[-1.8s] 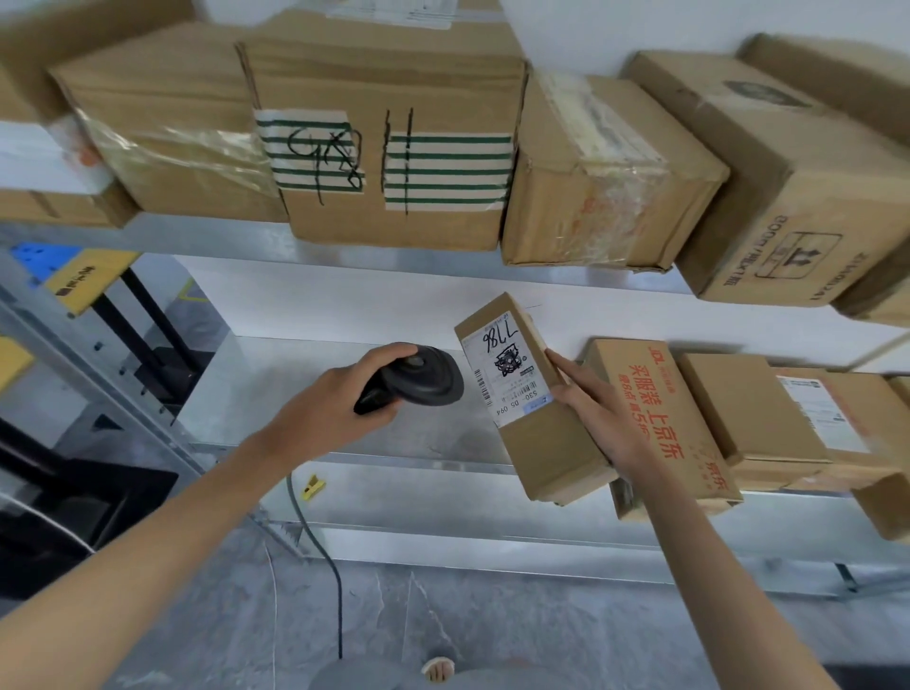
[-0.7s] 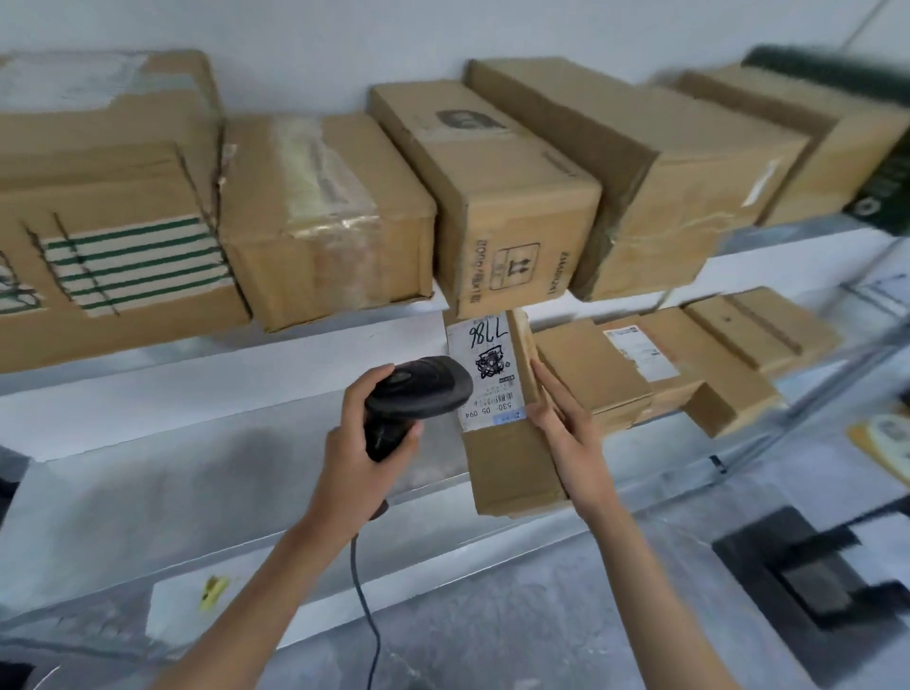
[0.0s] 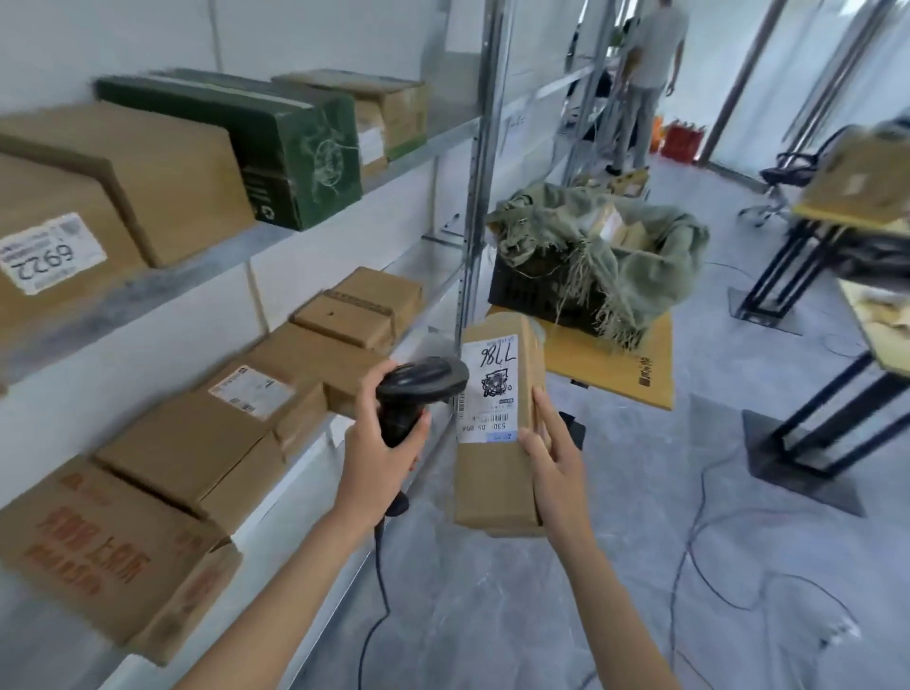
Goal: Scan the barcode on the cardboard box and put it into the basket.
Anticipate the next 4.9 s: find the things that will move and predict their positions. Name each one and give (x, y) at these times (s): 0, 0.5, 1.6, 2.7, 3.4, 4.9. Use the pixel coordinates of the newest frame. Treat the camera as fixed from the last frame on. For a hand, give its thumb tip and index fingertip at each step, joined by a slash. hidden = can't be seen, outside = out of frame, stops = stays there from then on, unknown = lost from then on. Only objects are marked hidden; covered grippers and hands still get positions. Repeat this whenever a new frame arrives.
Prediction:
black handheld barcode scanner: (417, 390) (560, 321) (602, 190) (503, 213) (311, 399) outside
narrow cardboard box labelled 7786: (499, 425) (616, 371) (702, 148) (656, 206) hidden hidden
left hand: (426, 415)/(403, 366) (560, 341)/(556, 296) (604, 203)/(596, 169) (507, 228)/(496, 196) (328, 410)/(285, 387) outside
right hand: (521, 428)/(536, 386) (634, 379)/(651, 352) (701, 164)/(721, 149) (512, 218)/(509, 202) (297, 358)/(268, 329) (63, 631)/(58, 553)

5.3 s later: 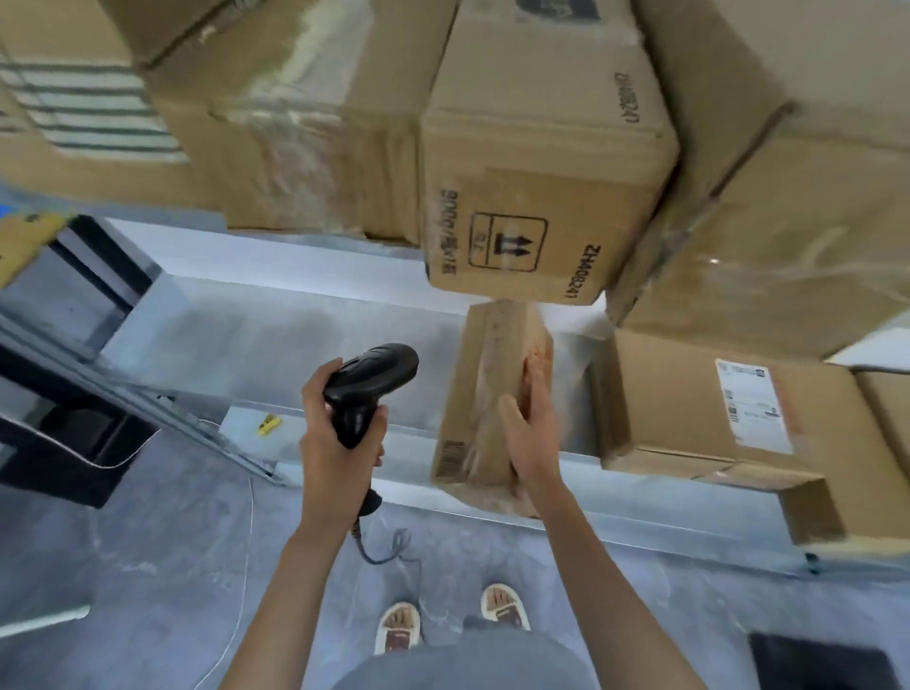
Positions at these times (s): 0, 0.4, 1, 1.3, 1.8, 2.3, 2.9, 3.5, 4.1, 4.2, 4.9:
black handheld barcode scanner: (365, 383) (344, 393) (318, 412) (311, 423) (319, 435) (322, 440) (310, 449) (286, 452) (552, 447) (609, 463) outside
cardboard box with red JD print: (492, 405) (494, 398) (482, 382) (472, 380) (454, 395) (466, 395) (472, 396) (487, 396) (716, 482) (775, 512) outside
left hand: (377, 408)/(346, 365) (354, 418)/(322, 374) (332, 440)/(293, 393) (329, 453)/(284, 403) (335, 463)/(292, 412) (338, 468)/(296, 419) (326, 478)/(284, 425) (305, 483)/(261, 429) (539, 487)/(545, 421) (596, 507)/(609, 438) outside
right hand: (501, 398)/(535, 348) (488, 407)/(525, 371) (502, 396)/(531, 365) (492, 402)/(530, 367) (464, 424)/(509, 379) (472, 424)/(516, 382) (474, 430)/(520, 391) (484, 435)/(529, 396) (766, 557)/(830, 530) (858, 604)/outside outside

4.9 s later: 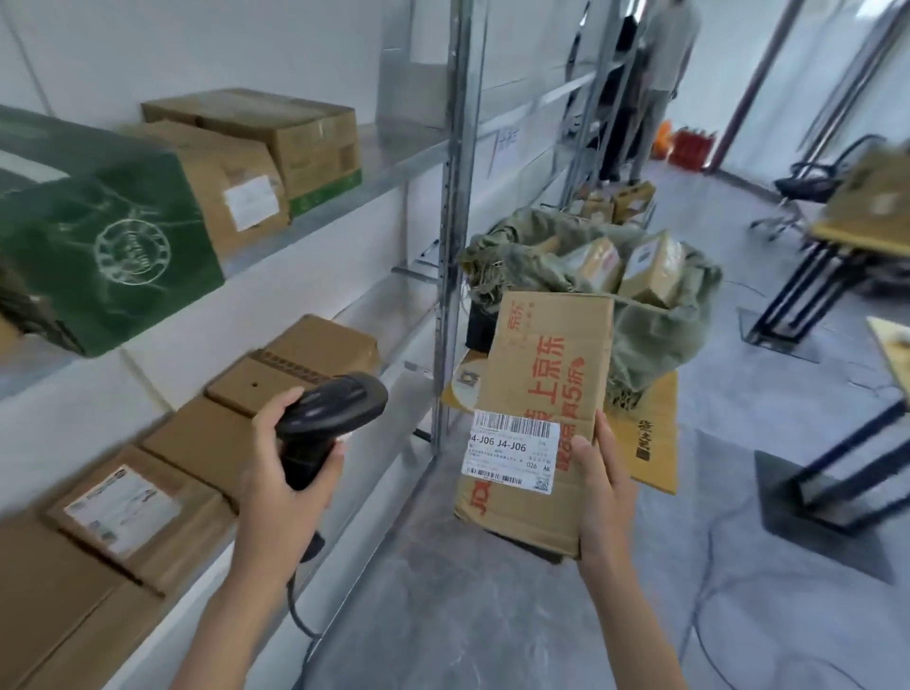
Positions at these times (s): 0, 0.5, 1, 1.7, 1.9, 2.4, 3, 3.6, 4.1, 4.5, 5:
black handheld barcode scanner: (326, 417) (501, 309) (518, 213) (500, 195) (506, 199) (508, 203) (504, 197) (368, 295) (42, 641) outside outside
cardboard box with red JD print: (536, 420) (638, 410) (594, 283) (551, 257) (551, 263) (548, 261) (542, 261) (542, 261) hidden hidden hidden
left hand: (347, 446)/(301, 394) (505, 335)/(497, 282) (520, 235)/(512, 190) (503, 214)/(492, 177) (508, 221)/(501, 180) (511, 225)/(505, 186) (502, 220)/(505, 175) (374, 325)/(360, 264) (96, 653)/outside outside outside
right hand: (577, 438)/(591, 403) (687, 411)/(701, 389) (627, 253)/(633, 243) (572, 212)/(580, 204) (560, 222)/(573, 215) (546, 232)/(541, 223) (509, 200)/(509, 187) (360, 312)/(332, 279) (129, 548)/(106, 485) (62, 649)/(33, 586) outside

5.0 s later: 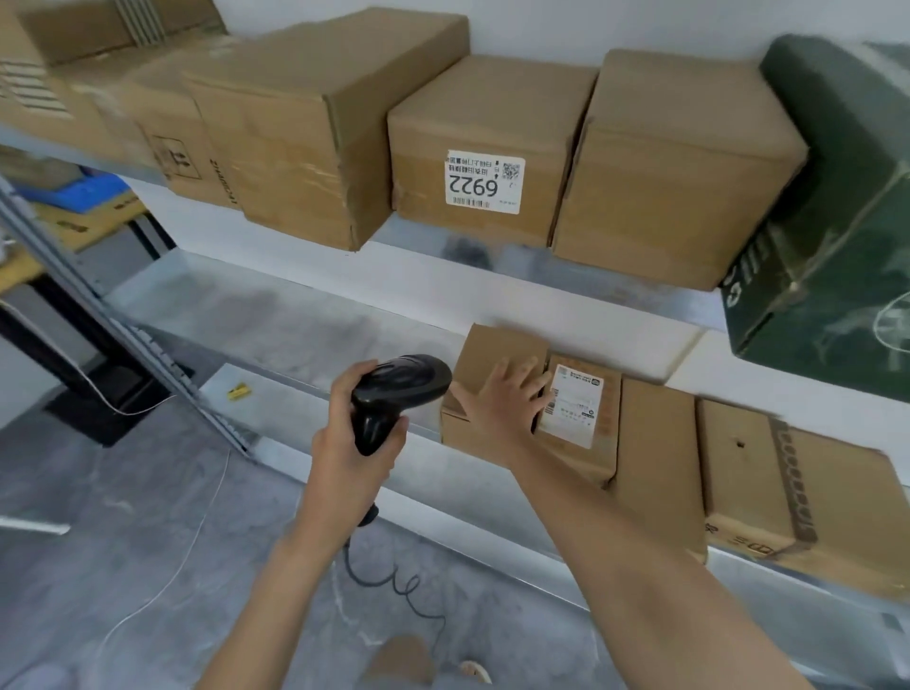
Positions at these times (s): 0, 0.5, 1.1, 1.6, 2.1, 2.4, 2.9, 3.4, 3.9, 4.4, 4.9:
black handheld barcode scanner: (395, 393) (357, 353) (316, 339) (283, 338) (280, 337) (295, 356) (320, 391) (321, 386) (326, 375) (491, 380) outside
plain cardboard box with white and blue label: (493, 391) (480, 392) (439, 379) (437, 379) (398, 367) (409, 390) (433, 398) (432, 379) (431, 372) (615, 466) outside
left hand: (400, 422)/(377, 366) (364, 384)/(342, 332) (322, 369)/(301, 319) (294, 368)/(265, 318) (291, 367)/(259, 315) (303, 387)/(275, 331) (321, 422)/(309, 361) (321, 415)/(311, 359) (328, 404)/(315, 348) (480, 420)/(483, 355) outside
right hand: (452, 379)/(510, 356) (425, 385)/(493, 357) (449, 369)/(480, 345) (405, 360)/(445, 336) (397, 379)/(448, 347) (414, 409)/(472, 383) (432, 419)/(493, 389) (428, 399)/(490, 365) (430, 393)/(492, 359) (619, 506)/(735, 501) outside

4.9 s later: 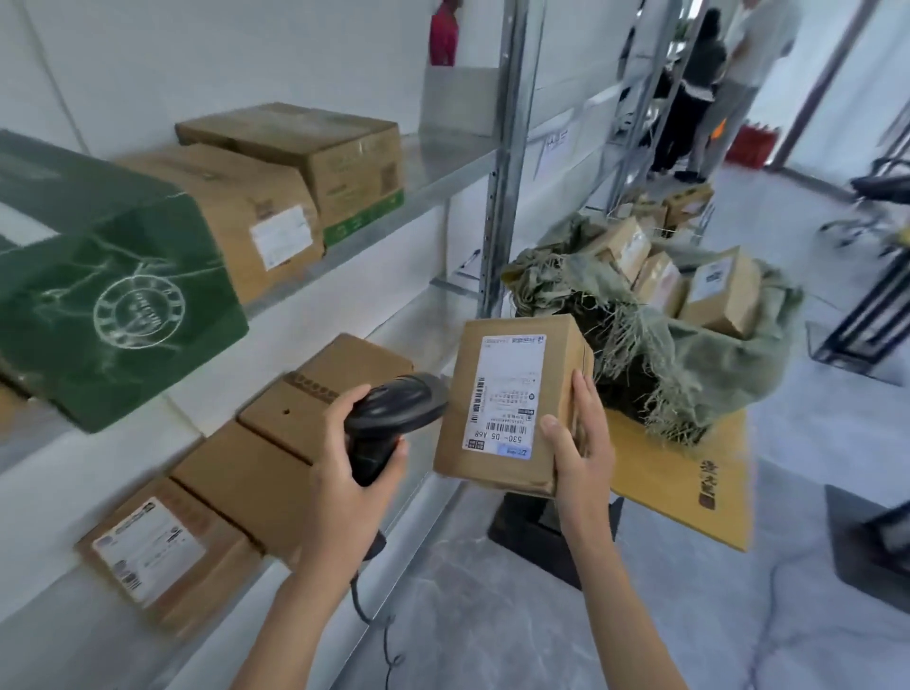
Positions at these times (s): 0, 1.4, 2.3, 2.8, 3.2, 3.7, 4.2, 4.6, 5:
black handheld barcode scanner: (391, 414) (584, 247) (517, 308) (316, 461) (88, 601) outside outside outside outside
plain cardboard box with white and blue label: (513, 404) (692, 260) (716, 237) hidden hidden hidden hidden hidden hidden
small cardboard box with orange-printed tape and white label: (166, 555) (166, 555) (166, 555) (166, 555) (166, 555) (166, 555) (110, 627) (94, 647) (52, 649)
left hand: (404, 443)/(371, 389) (585, 268)/(579, 226) (526, 330)/(509, 288) (342, 475)/(285, 451) (137, 615)/(26, 614) outside outside outside outside
right hand: (546, 415)/(577, 367) (692, 234)/(718, 219) (515, 261)/(516, 229) (306, 424)/(273, 370) (144, 571)/(130, 515) (132, 625)/(153, 537) (94, 680)/(57, 606) outside/(10, 642) (37, 670)/(18, 598)

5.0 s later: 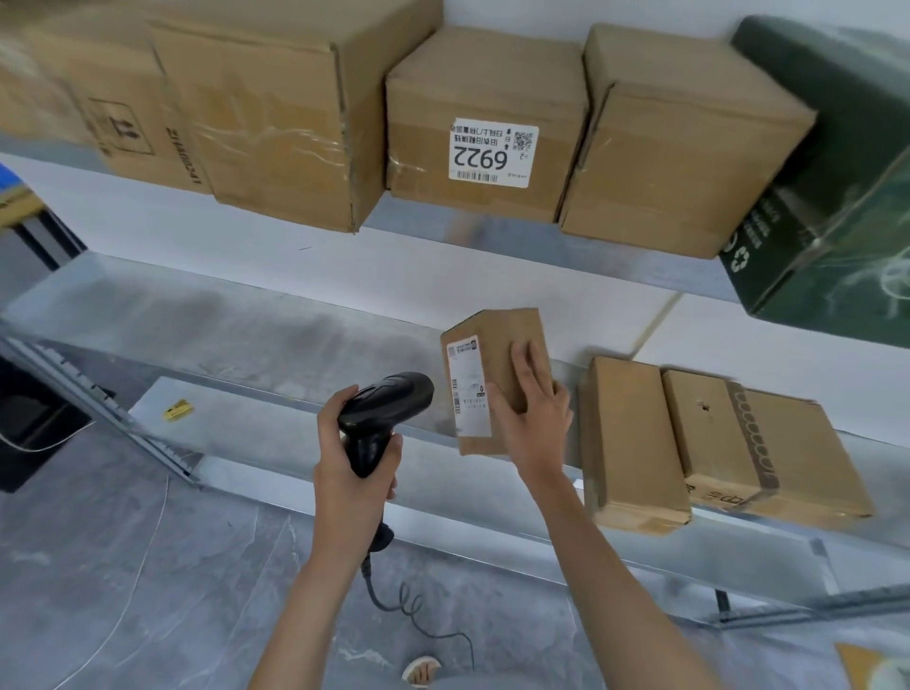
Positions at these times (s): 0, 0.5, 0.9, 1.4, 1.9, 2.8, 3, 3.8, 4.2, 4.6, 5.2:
black handheld barcode scanner: (380, 411) (419, 421) (427, 408) (415, 401) (412, 407) (411, 394) (414, 392) (419, 389) (435, 374) (618, 415) outside
small cardboard box with orange-printed tape and white label: (498, 381) (545, 403) (523, 386) (512, 373) (514, 373) (516, 365) (516, 364) (522, 359) (539, 363) (770, 454) outside
left hand: (393, 439)/(363, 391) (426, 454)/(401, 401) (410, 443)/(426, 383) (383, 434)/(416, 379) (378, 439)/(410, 385) (373, 427)/(409, 373) (375, 424)/(413, 372) (379, 410)/(417, 364) (405, 412)/(439, 347) (584, 453)/(622, 384) outside
right hand: (492, 384)/(516, 342) (558, 413)/(601, 383) (547, 387)/(573, 337) (535, 367)/(554, 308) (533, 368)/(553, 314) (537, 360)/(559, 307) (537, 360)/(559, 304) (542, 355)/(565, 302) (569, 360)/(594, 311) (836, 470)/(872, 439) outside

